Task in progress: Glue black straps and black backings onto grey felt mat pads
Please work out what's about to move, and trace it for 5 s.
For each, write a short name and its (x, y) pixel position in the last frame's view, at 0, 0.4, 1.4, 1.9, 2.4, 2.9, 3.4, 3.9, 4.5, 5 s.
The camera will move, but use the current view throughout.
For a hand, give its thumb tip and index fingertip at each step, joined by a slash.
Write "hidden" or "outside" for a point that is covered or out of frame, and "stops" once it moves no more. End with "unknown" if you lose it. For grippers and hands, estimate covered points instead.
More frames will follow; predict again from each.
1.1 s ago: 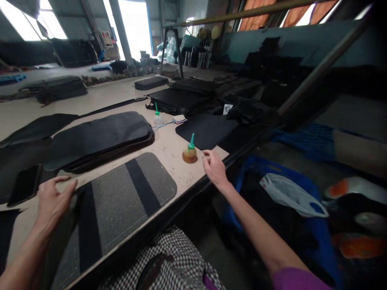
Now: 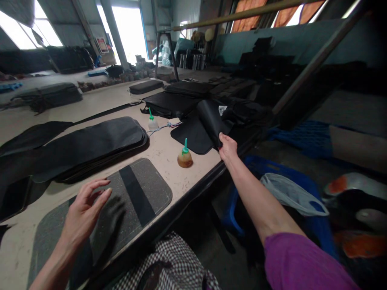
black backing sheet with printed lettering: (212, 121) (252, 129) (180, 198) (145, 207) (114, 212) (110, 211) (111, 212) (133, 193) (140, 190) (139, 190)
left hand: (110, 191)/(109, 184) (159, 206)/(159, 193) (148, 219)/(155, 207) (38, 265)/(39, 249) (46, 258)/(31, 255) (43, 259)/(26, 258) (45, 259)/(27, 259) (38, 261)/(29, 254) (43, 259)/(33, 252) (42, 262)/(33, 255)
right hand: (219, 130)/(218, 137) (247, 154)/(247, 155) (216, 188)/(217, 188) (180, 178)/(181, 178) (153, 180)/(150, 171) (151, 180)/(151, 171) (151, 180)/(151, 171) (150, 180)/(153, 170) stops

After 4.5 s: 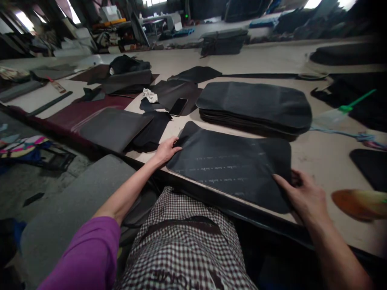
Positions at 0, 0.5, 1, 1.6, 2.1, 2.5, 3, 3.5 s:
black backing sheet with printed lettering: (229, 165) (228, 164) (222, 165) (212, 165) (214, 164) (217, 163) (217, 162) (222, 163)
left hand: (181, 149)/(180, 141) (180, 149)/(179, 142) (182, 152)/(183, 143) (199, 137)/(197, 127) (191, 136)/(187, 127) (190, 132)/(189, 125) unknown
right hand: (276, 175)/(286, 171) (275, 175)/(286, 171) (279, 176)/(273, 164) (255, 149)/(263, 138) (264, 153)/(275, 144) (266, 152)/(273, 142) (268, 152)/(280, 150) (286, 178)/(286, 182)

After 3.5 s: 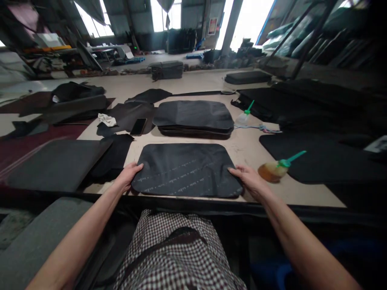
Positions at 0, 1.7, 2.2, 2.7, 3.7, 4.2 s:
black backing sheet with printed lettering: (186, 170) (193, 116) stops
plain black mat panel: (54, 164) (54, 163) (105, 157) (152, 151) (188, 169) (188, 169)
amber glue bottle with green nozzle: (273, 171) (273, 171) (273, 171) (273, 171) (273, 171) (289, 169)
left hand: (146, 166)/(144, 167) (98, 164)/(91, 158) unknown
right hand: (227, 170)/(230, 172) (220, 169)/(215, 164) (225, 167)/(219, 164) (240, 167)/(230, 163) (272, 181)/(301, 181) (279, 173)/(291, 165)

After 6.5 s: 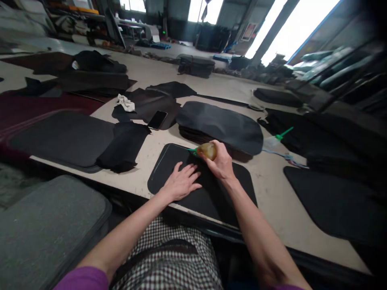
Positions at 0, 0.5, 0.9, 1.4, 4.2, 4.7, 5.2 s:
amber glue bottle with green nozzle: (207, 151) (275, 177) (290, 193) (314, 251) hidden hidden hidden
plain grey felt pad: (48, 226) (48, 226) (48, 226) (48, 226) outside outside outside
left hand: (201, 186)/(201, 174) (201, 186)/(202, 175) (201, 187)/(202, 175) (201, 187)/(203, 176) (92, 230)/(89, 226) (81, 225)/(79, 226) outside
right hand: (203, 154)/(209, 144) (271, 178)/(284, 171) (288, 197)/(301, 188) (320, 262)/(329, 245) unknown

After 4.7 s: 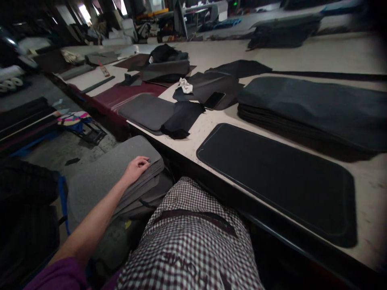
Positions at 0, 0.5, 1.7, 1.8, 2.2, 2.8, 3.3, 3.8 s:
plain grey felt pad: (112, 176) (121, 122) (229, 198) (231, 195) (278, 162) (279, 159) (278, 163) (274, 164)
left hand: (150, 164)/(148, 166) (118, 128)/(119, 131) (168, 178)/(167, 172) (166, 170)/(164, 163) (204, 139)/(199, 133) (224, 140)/(216, 135) stops

